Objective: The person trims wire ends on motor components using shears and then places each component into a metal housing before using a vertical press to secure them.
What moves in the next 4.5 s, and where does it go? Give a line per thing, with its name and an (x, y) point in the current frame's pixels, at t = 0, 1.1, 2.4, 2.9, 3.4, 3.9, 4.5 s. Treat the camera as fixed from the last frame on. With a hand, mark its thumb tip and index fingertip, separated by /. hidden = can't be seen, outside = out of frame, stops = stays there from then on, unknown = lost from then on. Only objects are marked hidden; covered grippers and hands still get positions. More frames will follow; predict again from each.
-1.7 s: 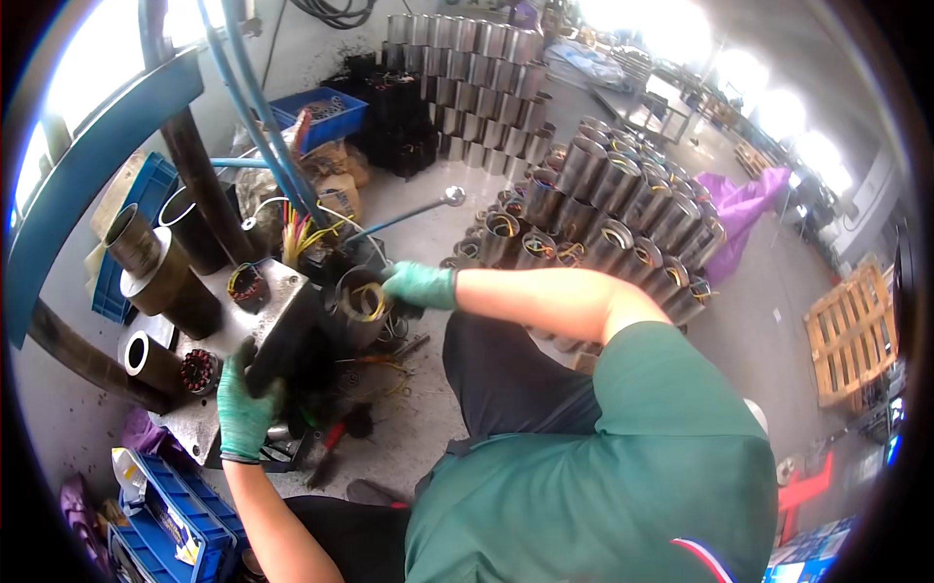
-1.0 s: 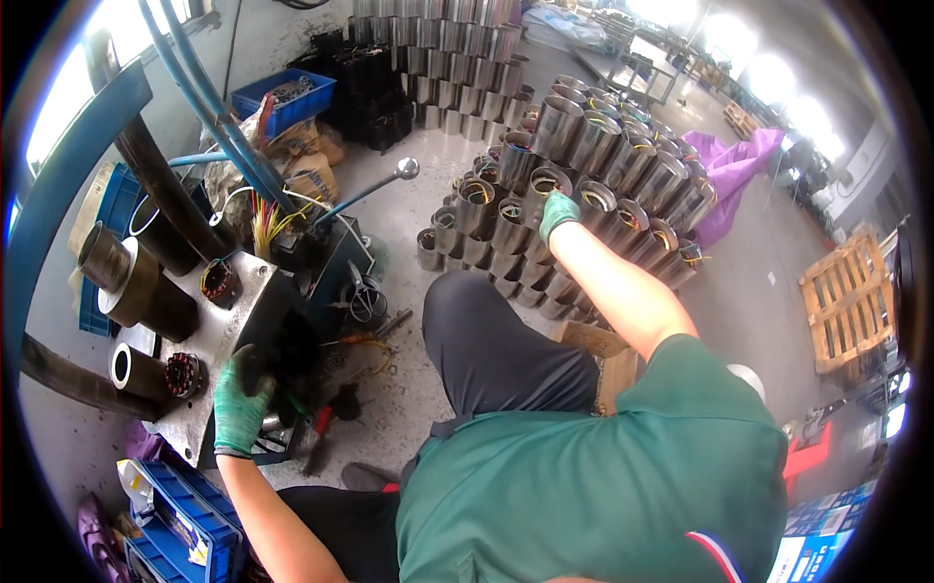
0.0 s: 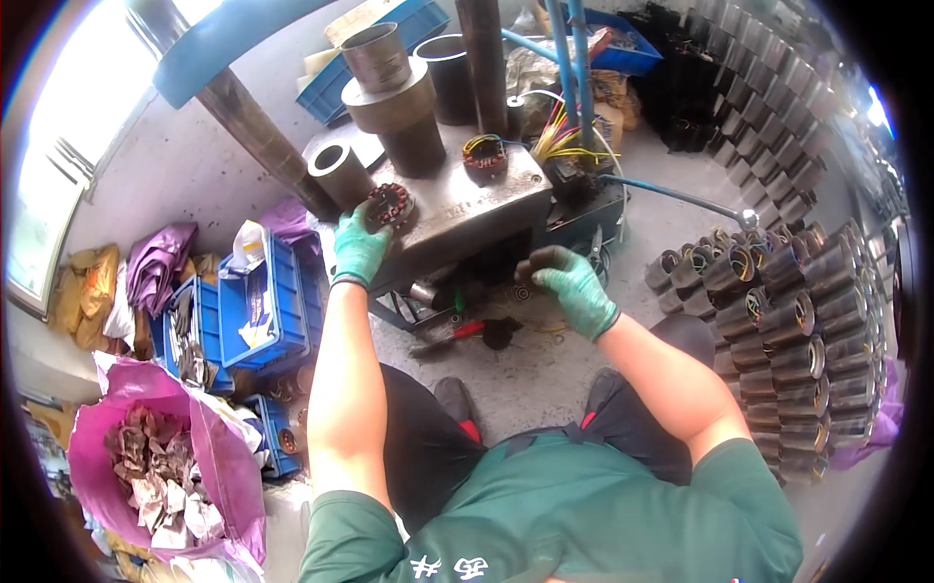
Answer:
copper-wound stator with lead wires: (390, 208) (523, 281) (503, 277) (456, 276) (469, 268) (500, 300) (502, 300)
black-handled shears: (589, 267) (589, 267) (589, 267) (584, 252) (563, 255) (527, 303) (535, 294)
left hand: (387, 231)/(372, 203) (501, 249)/(514, 260) (496, 242)/(510, 240) (450, 240)/(454, 237) (458, 235)/(463, 231) (489, 266)/(497, 264) (499, 274)/(506, 272)
right hand: (536, 276)/(529, 258) (540, 241)/(507, 257) (536, 300)/(532, 320) (574, 272)/(594, 259) (564, 272)/(556, 269) (511, 330)/(506, 299) (520, 313)/(515, 298)

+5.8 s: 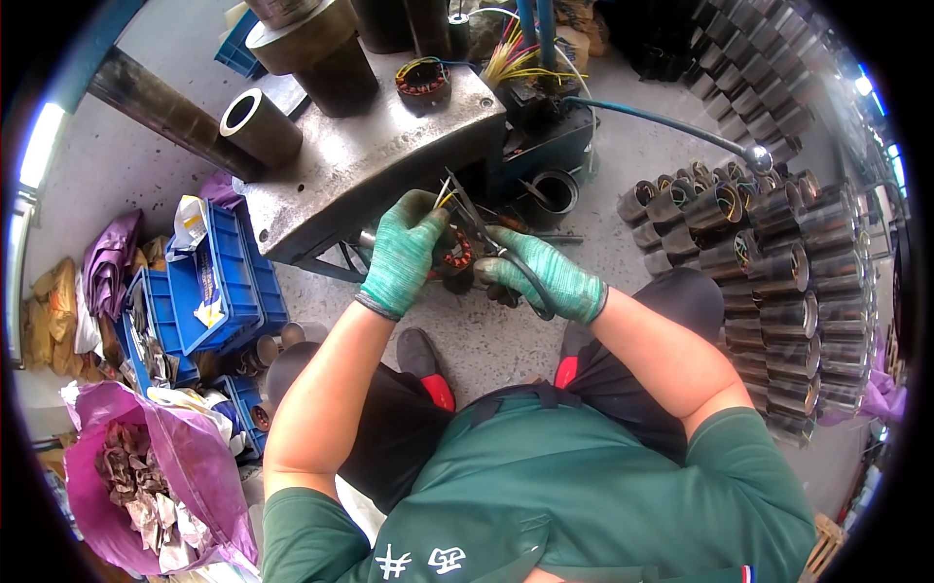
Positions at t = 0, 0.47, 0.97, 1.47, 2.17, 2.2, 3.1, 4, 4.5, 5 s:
copper-wound stator with lead wires: (454, 252) (458, 260) (456, 253) (455, 260) (453, 272) (453, 272) (437, 233) (498, 201) stops
black-handled shears: (496, 248) (495, 246) (493, 266) (497, 245) (503, 250) (503, 251) (568, 185) (562, 194) stops
left hand: (443, 213)/(448, 209) (449, 212)/(458, 213) (443, 209)/(453, 210) (445, 216)/(458, 210) (448, 230)/(453, 221) (448, 231)/(452, 221) (405, 204)/(446, 189) (469, 235)/(484, 198) (477, 219)/(477, 196) (489, 243)/(502, 205)
right hand: (476, 270)/(469, 241) (477, 263)/(472, 240) (474, 275)/(471, 273) (479, 258)/(471, 250) (492, 267)/(484, 261) (495, 268)/(485, 263) (527, 186)/(527, 181) (517, 178)/(492, 169) (504, 193)/(491, 174) (510, 190)/(498, 171)

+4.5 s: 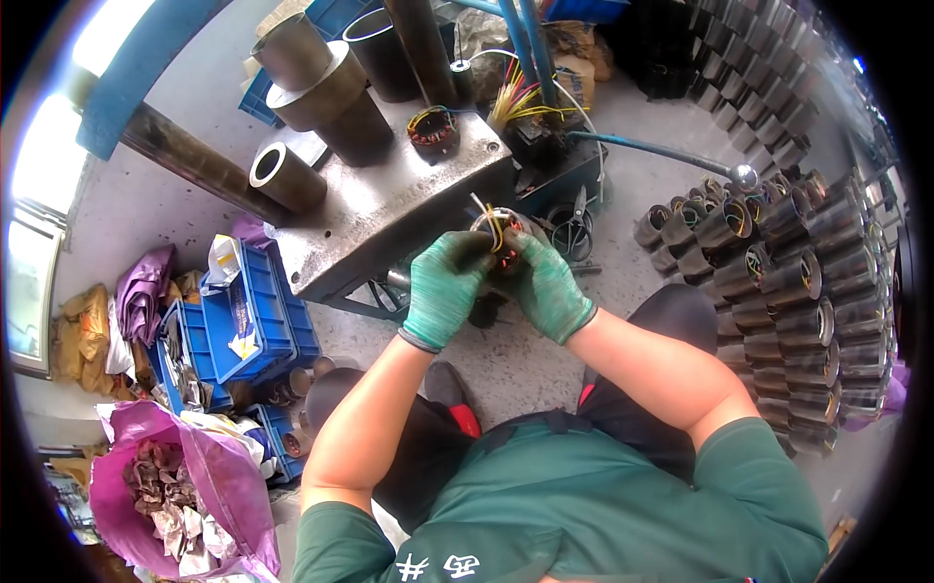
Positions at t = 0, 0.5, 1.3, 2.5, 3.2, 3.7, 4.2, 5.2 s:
copper-wound stator with lead wires: (501, 242) (502, 237) (286, 15) (273, 37) (275, 30) stops
blue press lever with ball knob: (660, 150) (660, 150) (660, 150) (660, 150) (660, 150) (660, 150) (660, 150) (631, 152)
left hand: (488, 259)/(487, 238) (500, 281)/(510, 245) (293, 57)/(297, 31) (290, 43)/(261, 38) (287, 46)/(249, 39) (266, 259)/(249, 236) (372, 434)/(357, 429) (361, 449)/(356, 451)
right hand: (511, 234)/(500, 216) (517, 230)/(506, 213) (506, 207)/(465, 225) (477, 312)/(432, 278) (478, 311)/(444, 283) (564, 279)/(540, 259) (608, 243)/(586, 229) (745, 161)/(746, 131)

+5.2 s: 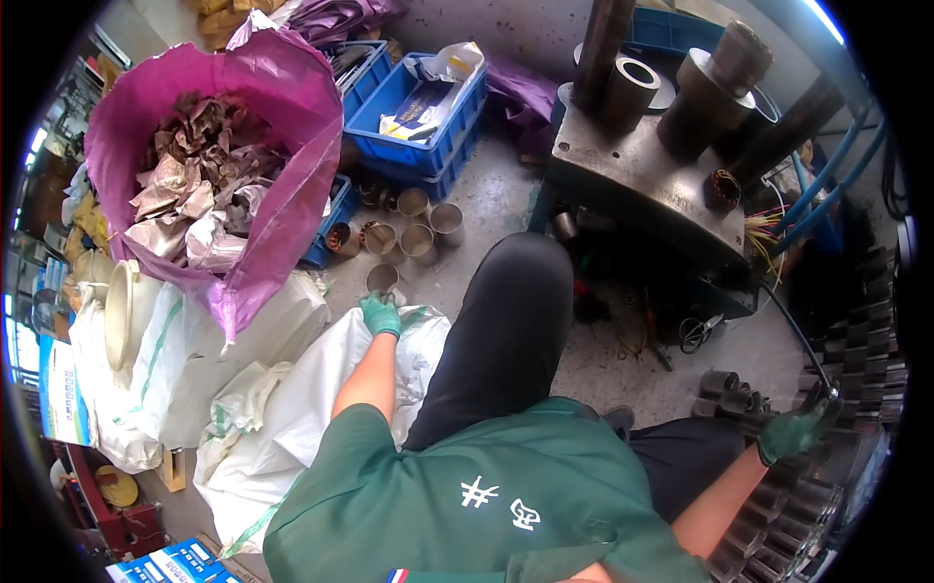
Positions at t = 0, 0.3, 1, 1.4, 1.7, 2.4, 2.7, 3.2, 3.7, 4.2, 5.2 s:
shiny steel cylindrical housing: (384, 283) (379, 248) (592, 89) outside outside outside (741, 2) (738, 2) (740, 13) (753, 21) (750, 21)
blue press lever with ball knob: (797, 335) (805, 317) (814, 296) (817, 302) (815, 302) (813, 299) (818, 306) (818, 324) (800, 326) (775, 350) (785, 342)
left hand: (390, 298)/(384, 295) (389, 262)/(382, 262) (567, 75)/(585, 65) outside outside outside (760, 19)/outside (751, 19)/outside (743, 60)/(713, 25) (754, 72)/(719, 33) (755, 67)/(720, 33)
right hand: (825, 404)/(838, 392) (847, 350)/(861, 353) (854, 293)/(885, 317) (853, 294)/(888, 321) (853, 293)/(885, 320) (854, 292)/(871, 303) (865, 305)/(868, 305) (860, 312)/(870, 298) (806, 357)/(811, 346) (750, 424)/(752, 426) (774, 407)/(774, 398)

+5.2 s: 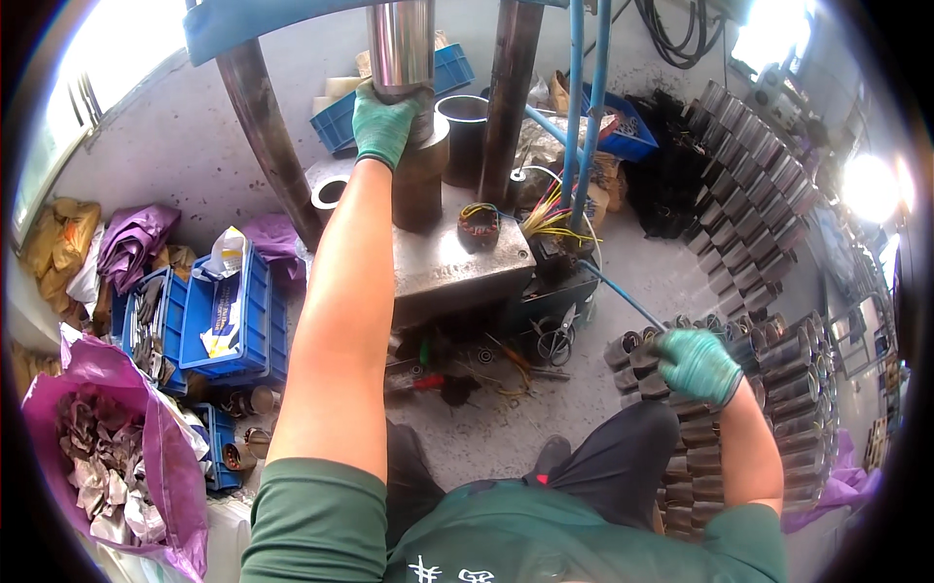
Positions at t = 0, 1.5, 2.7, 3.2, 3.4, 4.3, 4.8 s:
shiny steel cylindrical housing: (401, 47) (391, 56) (394, 72) (393, 77) (395, 77) (396, 88) (394, 92)
left hand: (428, 89)/(386, 83) (422, 98)/(378, 75) (412, 93)/(386, 80) (408, 98)/(387, 88) (411, 99)/(391, 90) stops
right hand: (656, 364)/(653, 353) (636, 383)/(652, 388) (637, 378)/(645, 367) (647, 369)/(648, 356) (656, 364)/(654, 352) (658, 360)/(652, 348) (663, 357)/(653, 344)

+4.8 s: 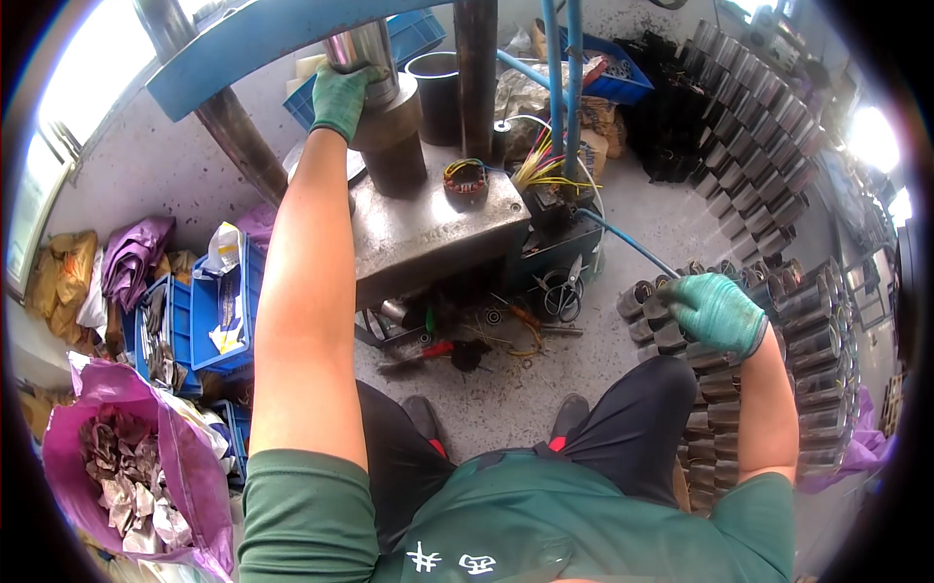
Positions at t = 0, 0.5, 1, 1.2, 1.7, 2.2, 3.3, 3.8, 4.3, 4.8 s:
shiny steel cylindrical housing: (360, 60) (361, 61) (356, 60) (363, 58) (351, 77) (363, 219) (357, 214) (353, 216) (358, 218) (281, 219)
blue press lever with ball knob: (635, 245) (636, 249) (649, 190) (643, 169) (647, 152) (644, 225) (626, 243) stops
left hand: (381, 69)/(357, 64) (382, 70)/(358, 66) (377, 63)/(337, 52) (383, 62)/(343, 54) (382, 94)/(335, 69) (350, 216)/(372, 196) (343, 211)/(339, 190) (342, 208)/(337, 197) (343, 211)/(344, 193) (260, 211)/(276, 198)
right hand: (675, 310)/(664, 296) (676, 315)/(666, 302) (677, 118)/(673, 101) (670, 79)/(662, 59) (625, 51)/(648, 68) (686, 218)/(691, 176) (379, 266)/(399, 203) (389, 271)/(396, 190) (393, 283)/(407, 191) (439, 319)/(455, 258)

